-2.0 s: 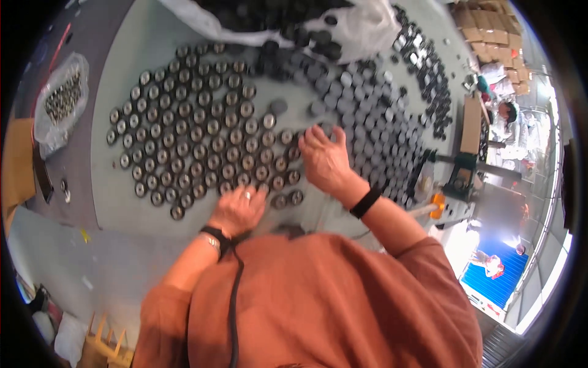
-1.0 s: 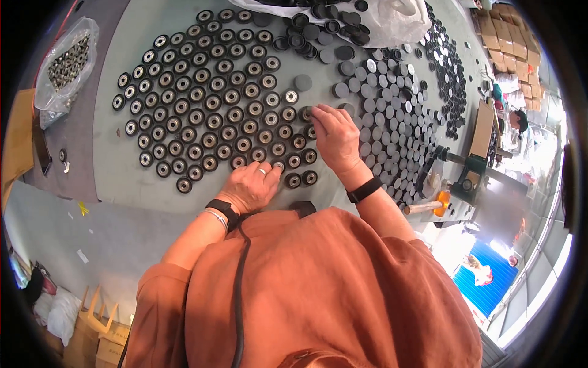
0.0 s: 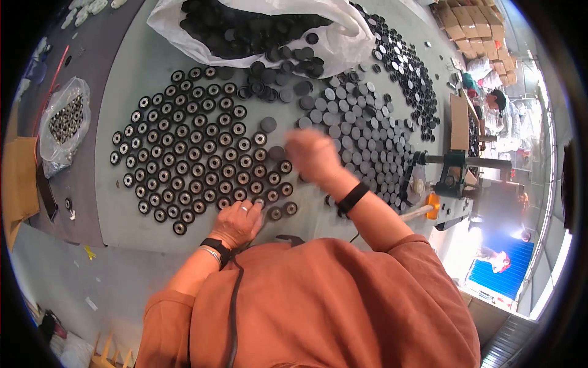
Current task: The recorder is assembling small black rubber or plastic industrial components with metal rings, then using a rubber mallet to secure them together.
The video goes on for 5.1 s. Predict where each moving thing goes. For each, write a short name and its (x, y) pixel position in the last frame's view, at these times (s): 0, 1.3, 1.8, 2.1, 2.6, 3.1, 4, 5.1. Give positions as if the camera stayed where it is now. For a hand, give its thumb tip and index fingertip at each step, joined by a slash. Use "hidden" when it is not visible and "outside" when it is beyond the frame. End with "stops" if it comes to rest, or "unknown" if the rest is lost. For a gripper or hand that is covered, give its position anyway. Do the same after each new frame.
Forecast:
black round plastic cap: (268, 124) (268, 124) (268, 124) (268, 124) (291, 123) (297, 116) stops
right hand: (294, 147)/(289, 142) (302, 80)/(309, 74) (268, 150)/(265, 142) (268, 155)/(261, 142) (301, 146)/(294, 131) (311, 63)/(311, 63) (321, 56)/(317, 57) (242, 154)/(243, 140)

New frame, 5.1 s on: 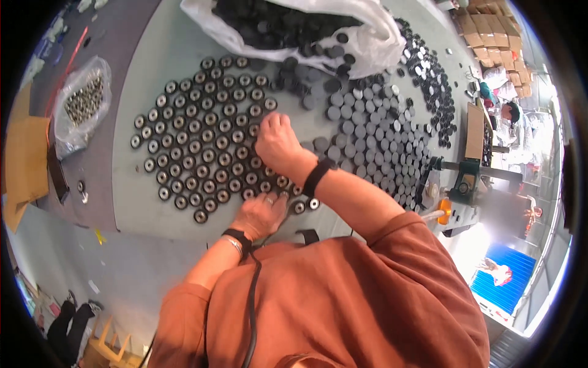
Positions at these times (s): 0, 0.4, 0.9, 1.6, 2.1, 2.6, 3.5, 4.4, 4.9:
black round plastic cap: hidden hidden (351, 52) (304, 76) (293, 121) (286, 147) (285, 148) hidden hidden
black wheel with metal ring: (299, 207) (299, 207) (299, 207) (299, 207) (299, 207) (299, 207) (299, 207) (299, 207) (285, 186)
left hand: (281, 208)/(283, 198) (280, 209)/(283, 197) (280, 209)/(282, 199) (279, 209)/(282, 198) (280, 208)/(282, 199) (281, 207)/(282, 197) (279, 205)/(282, 195) (278, 203)/(282, 194) (270, 189)/(271, 177)
right hand: (267, 145)/(269, 132) (306, 103)/(312, 92) (349, 54)/(358, 47) (307, 79)/(309, 80) (295, 129)/(295, 118) (291, 157)/(288, 144) (297, 148)/(296, 137) (299, 215)/(321, 181) (279, 191)/(304, 155)

